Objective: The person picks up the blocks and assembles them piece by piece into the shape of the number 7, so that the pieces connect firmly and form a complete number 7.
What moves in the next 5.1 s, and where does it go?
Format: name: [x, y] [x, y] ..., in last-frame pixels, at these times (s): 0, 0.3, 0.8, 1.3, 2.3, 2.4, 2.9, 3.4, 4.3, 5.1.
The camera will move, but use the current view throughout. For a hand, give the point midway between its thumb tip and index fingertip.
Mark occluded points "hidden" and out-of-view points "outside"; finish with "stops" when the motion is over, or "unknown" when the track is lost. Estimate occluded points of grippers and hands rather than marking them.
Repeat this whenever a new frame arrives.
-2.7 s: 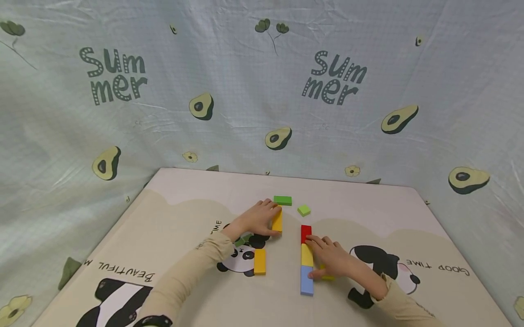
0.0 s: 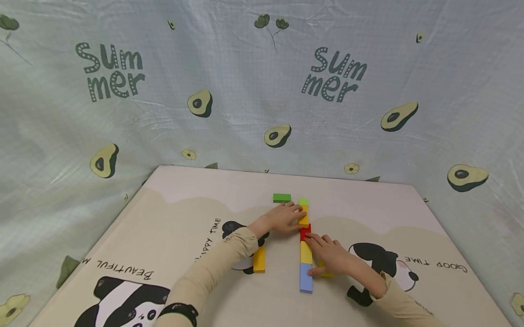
right hand: [302, 255] [302, 255] [302, 255] [302, 256] [302, 256] [302, 256] [302, 256] [304, 252] [311, 201] [300, 196]

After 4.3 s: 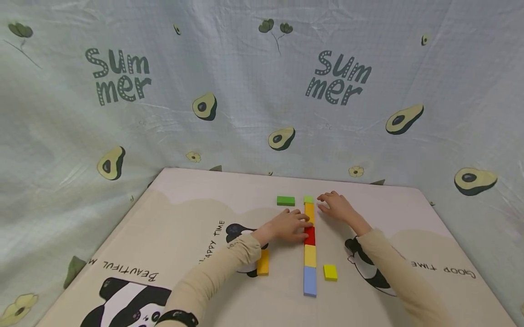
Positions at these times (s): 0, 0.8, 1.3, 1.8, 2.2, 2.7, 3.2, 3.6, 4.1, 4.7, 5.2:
right hand: [315, 204] [304, 199] [303, 199] [303, 199] [303, 199] [302, 198] [302, 197] [298, 199] [289, 201] stops

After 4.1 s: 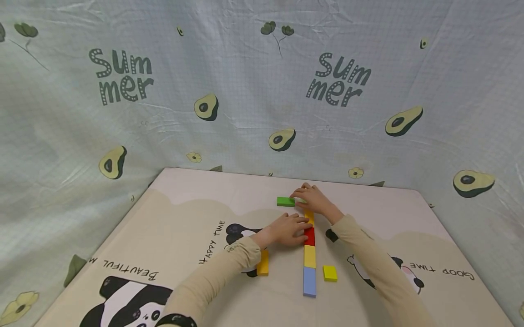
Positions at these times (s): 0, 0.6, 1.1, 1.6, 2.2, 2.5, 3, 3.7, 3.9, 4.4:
right hand: [289, 202] [287, 204] [288, 202] [293, 201] [295, 201] [296, 201] [296, 202] [302, 201] [307, 203] [322, 213]

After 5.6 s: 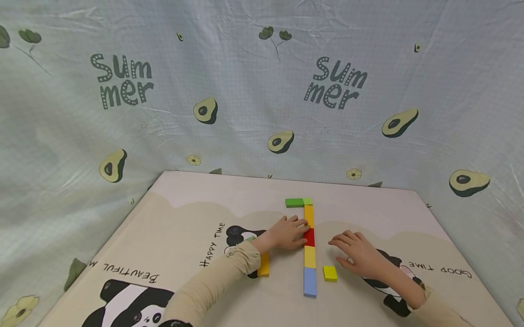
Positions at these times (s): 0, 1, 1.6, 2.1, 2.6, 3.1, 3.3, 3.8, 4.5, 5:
small bright yellow block: [330, 273] [330, 274] [330, 273] [330, 274] [330, 268] [333, 253] [333, 243] [324, 223] [309, 206] [291, 201]
right hand: [328, 252] [326, 276] [325, 276] [323, 276] [324, 270] [327, 254] [327, 245] [319, 225] [304, 209] [287, 203]

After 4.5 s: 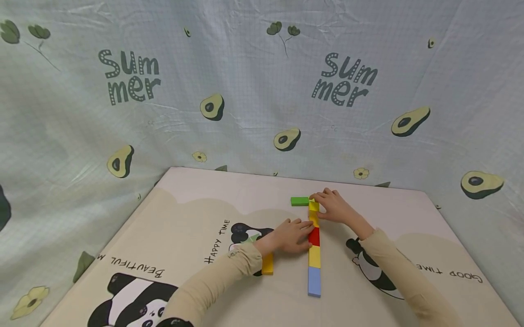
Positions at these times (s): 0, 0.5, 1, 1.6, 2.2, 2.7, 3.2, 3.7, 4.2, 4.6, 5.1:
small bright yellow block: [314, 205] [296, 200] [286, 197] [286, 201] stops
right hand: [309, 208] [293, 201] [282, 199] [281, 203] [282, 203] [282, 202] [294, 198] [307, 204] stops

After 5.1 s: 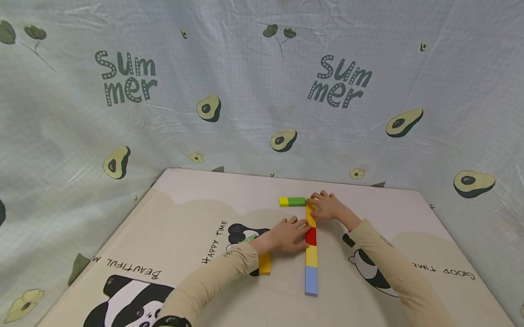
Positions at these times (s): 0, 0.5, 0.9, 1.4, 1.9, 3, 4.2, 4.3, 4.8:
orange rectangular block: [264, 263] [264, 263] [264, 263] [264, 263] [264, 262] [265, 262] [265, 231] [265, 227] [268, 213]
left hand: [306, 236] [299, 238] [283, 248] [269, 256] [259, 263] [264, 261] [262, 231] [261, 227] [264, 214]

